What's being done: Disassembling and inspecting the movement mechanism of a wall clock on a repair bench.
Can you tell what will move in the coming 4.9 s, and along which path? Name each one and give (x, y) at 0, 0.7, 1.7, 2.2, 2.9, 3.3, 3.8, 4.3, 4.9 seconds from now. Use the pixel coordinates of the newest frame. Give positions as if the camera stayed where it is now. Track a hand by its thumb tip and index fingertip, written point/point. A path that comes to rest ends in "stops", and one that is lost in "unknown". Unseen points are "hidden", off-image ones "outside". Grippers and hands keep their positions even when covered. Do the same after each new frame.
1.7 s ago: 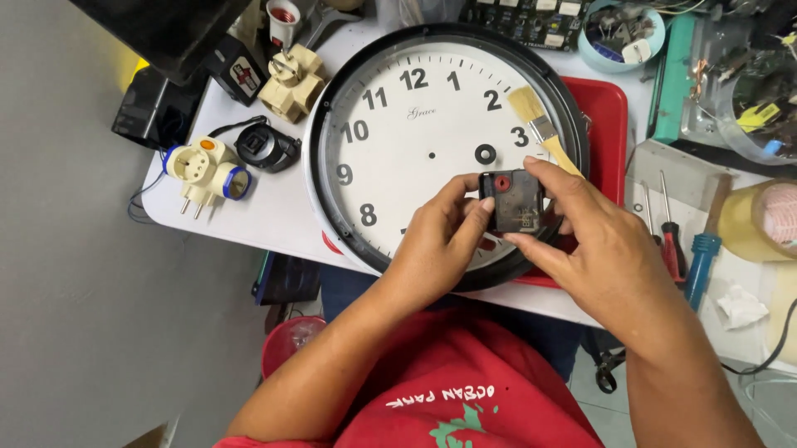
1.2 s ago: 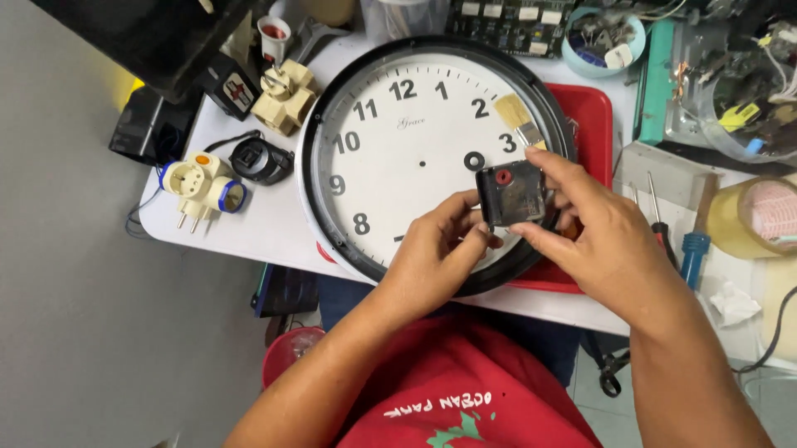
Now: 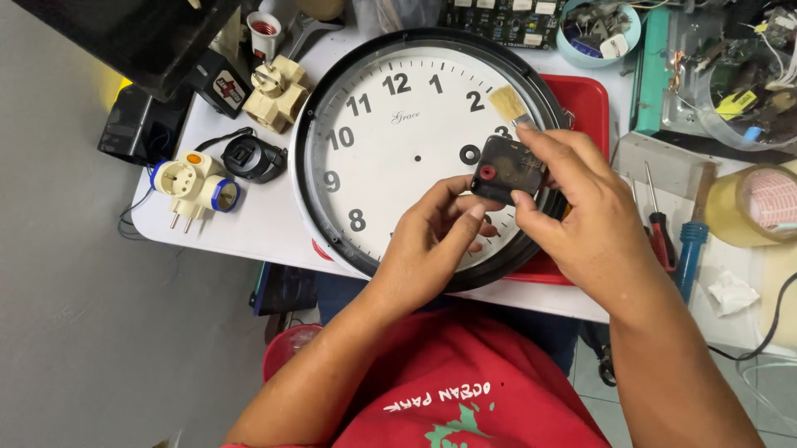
black square clock movement: (508, 171) (497, 170) (492, 170) (492, 168) (512, 142) (536, 85) (518, 79) (508, 88) (532, 107)
left hand: (480, 210)/(486, 184) (473, 201)/(492, 199) (473, 201)/(487, 199) (475, 203)/(489, 197) (483, 203)/(476, 157) (489, 94)/(490, 62) (480, 96)/(489, 65) (485, 90)/(487, 85) (502, 121)/(507, 99)
right hand: (521, 196)/(521, 126) (534, 185)/(547, 97) (528, 180)/(515, 131) (512, 194)/(513, 127) (535, 162)/(539, 103) (555, 104)/(564, 61) (537, 108)/(543, 79) (521, 119)/(540, 57) (543, 129)/(544, 83)

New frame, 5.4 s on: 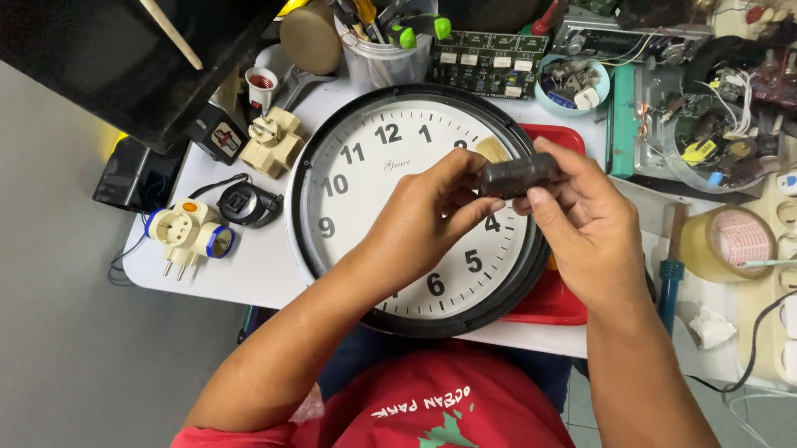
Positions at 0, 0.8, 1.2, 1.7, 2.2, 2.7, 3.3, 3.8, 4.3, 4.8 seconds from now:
black square clock movement: (518, 175) (509, 215) (505, 219) (505, 220) (512, 217) (518, 222) (512, 227) (505, 235) (502, 242) (501, 245)
left hand: (498, 205)/(488, 187) (470, 221)/(485, 181) (478, 228)/(487, 188) (483, 237)/(487, 189) (474, 228)/(489, 187) (517, 268)/(504, 191) (515, 267)/(504, 198) (503, 272)/(499, 208) (505, 271)/(493, 215) (515, 279)/(497, 219)
right hand: (533, 196)/(538, 144) (535, 231)/(532, 176) (533, 237)/(532, 180) (532, 238)/(531, 181) (536, 228)/(524, 178) (534, 230)/(519, 181) (526, 237)/(508, 198) (517, 254)/(511, 196) (515, 257)/(505, 202) (540, 246)/(502, 209)

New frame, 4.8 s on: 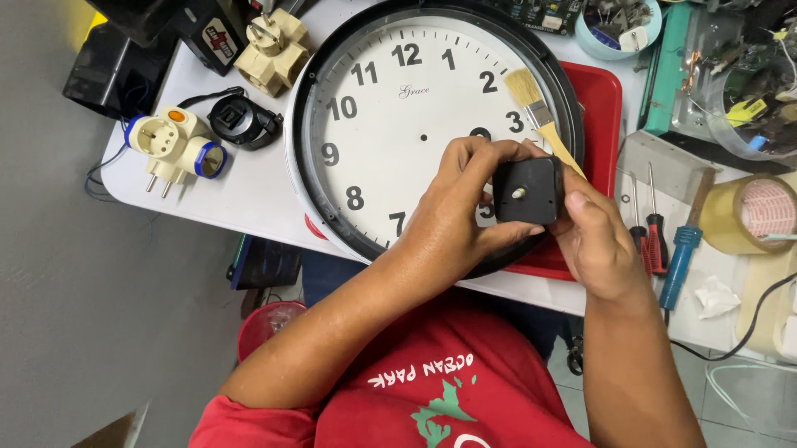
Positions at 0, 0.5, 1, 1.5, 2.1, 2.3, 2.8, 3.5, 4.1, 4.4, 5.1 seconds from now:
black square clock movement: (526, 190) (527, 191) (521, 196) (522, 194) (532, 189) (537, 189) (531, 189) (532, 191) (570, 201) (603, 196) (601, 194)
left hand: (539, 228)/(528, 159) (528, 225)/(528, 157) (524, 223)/(524, 158) (522, 224)/(523, 158) (528, 226)/(518, 144) (535, 230)/(516, 156) (544, 238)/(530, 164) (546, 238)/(534, 166) (549, 237)/(558, 199) (570, 262)/(574, 229) (565, 261)/(566, 233)
right hand: (569, 195)/(529, 153) (553, 196)/(530, 150) (528, 210)/(531, 154) (528, 209)/(531, 155) (566, 188)/(547, 163) (568, 187)/(543, 166) (549, 187)/(524, 167) (541, 183)/(516, 172) (640, 177)/(556, 126) (668, 168)/(577, 127) (657, 161)/(559, 139)

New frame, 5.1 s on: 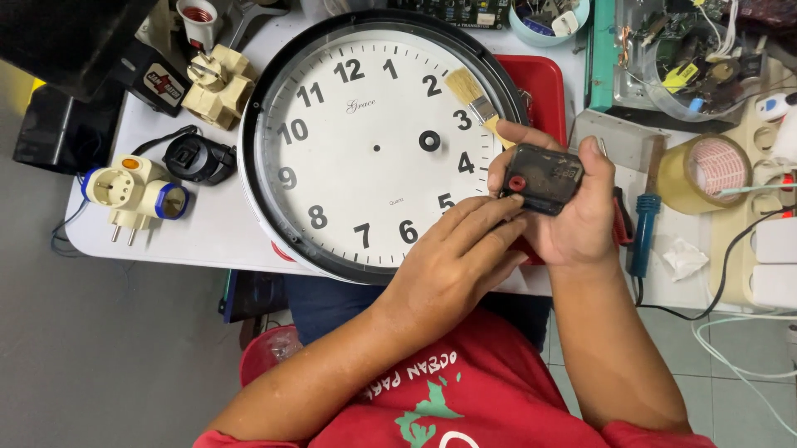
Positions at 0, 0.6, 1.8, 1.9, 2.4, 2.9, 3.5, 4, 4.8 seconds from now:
black square clock movement: (543, 178) (466, 192) (415, 167) (414, 170) (405, 186) (408, 198) (407, 209) stops
screwdriver with red and black handle: (532, 204) (532, 204) (632, 198) (628, 200) (556, 245) (481, 258) (453, 266) stops
left hand: (519, 247)/(515, 220) (469, 221)/(446, 165) (391, 167)/(439, 166) (404, 177)/(439, 164) (422, 207)/(443, 161) (439, 220)/(451, 179) (439, 217)/(442, 198) (444, 215)/(440, 203) (446, 204)/(428, 207)
right hand: (589, 139)/(500, 130) (547, 169)/(487, 167) (624, 214)/(642, 210) (621, 218)/(644, 204) (555, 244)/(558, 202) (496, 253)/(483, 217) (488, 263)/(467, 232) (494, 269)/(465, 235) (478, 272)/(460, 224)

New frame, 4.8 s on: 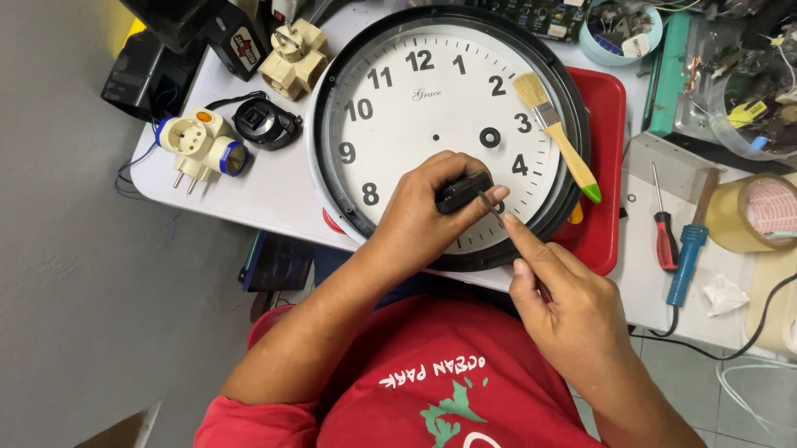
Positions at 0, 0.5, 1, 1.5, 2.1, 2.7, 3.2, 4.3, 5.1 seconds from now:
black square clock movement: (463, 192) (464, 193) (460, 190) (470, 200) (475, 204) (468, 196) (470, 201) (489, 195) (494, 201)
screwdriver with red and black handle: (517, 241) (517, 240) (505, 232) (523, 240) (531, 234) (520, 238) (528, 236) (537, 223) (563, 202)
left hand: (504, 192)/(484, 194) (506, 194)/(487, 195) (503, 187)/(494, 184) (507, 204)/(491, 193) (499, 207)/(490, 188) (505, 195)/(490, 195) (503, 205)/(485, 196) (489, 218)/(485, 158) (498, 224)/(503, 171)
right hand: (520, 266)/(511, 216) (524, 262)/(511, 217) (514, 256)/(499, 212) (536, 268)/(517, 221) (558, 270)/(523, 219) (531, 263)/(512, 216) (555, 266)/(518, 212) (503, 218)/(513, 196) (531, 197)/(525, 194)

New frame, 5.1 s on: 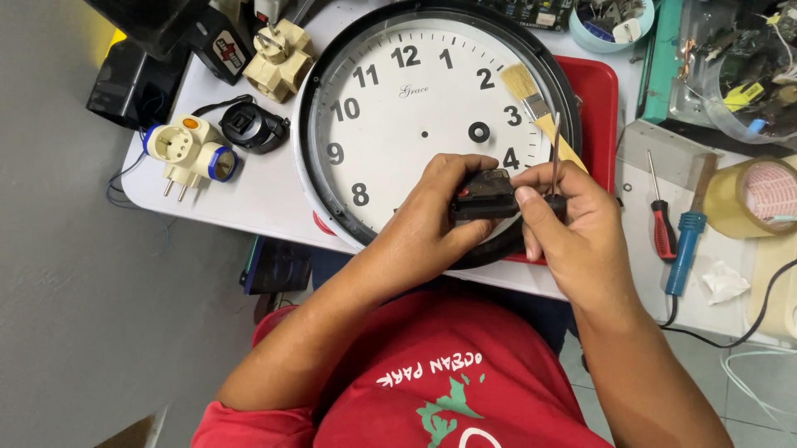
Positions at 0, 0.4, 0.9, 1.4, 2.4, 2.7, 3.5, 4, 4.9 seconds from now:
black square clock movement: (484, 197) (488, 191) (496, 181) (453, 158) (465, 162) (466, 168) (461, 188) (461, 191) (468, 196)
screwdriver with red and black handle: (554, 195) (544, 189) (536, 141) (541, 194) (502, 235) (501, 236) (499, 245) (502, 246) (508, 247)
left hand: (489, 220)/(492, 166) (502, 226)/(484, 149) (469, 145)/(503, 137) (420, 132)/(456, 135) (439, 142)/(488, 137) (438, 149)/(493, 146) (433, 143)/(490, 171) (436, 145)/(492, 172) (446, 156)/(493, 179)
right hand: (521, 191)/(515, 189) (519, 188)/(514, 172) (500, 146)/(498, 131) (533, 206)/(516, 166) (500, 257)/(498, 210) (503, 257)/(497, 213) (520, 273)/(494, 231) (523, 273)/(498, 233) (533, 274)/(503, 231)

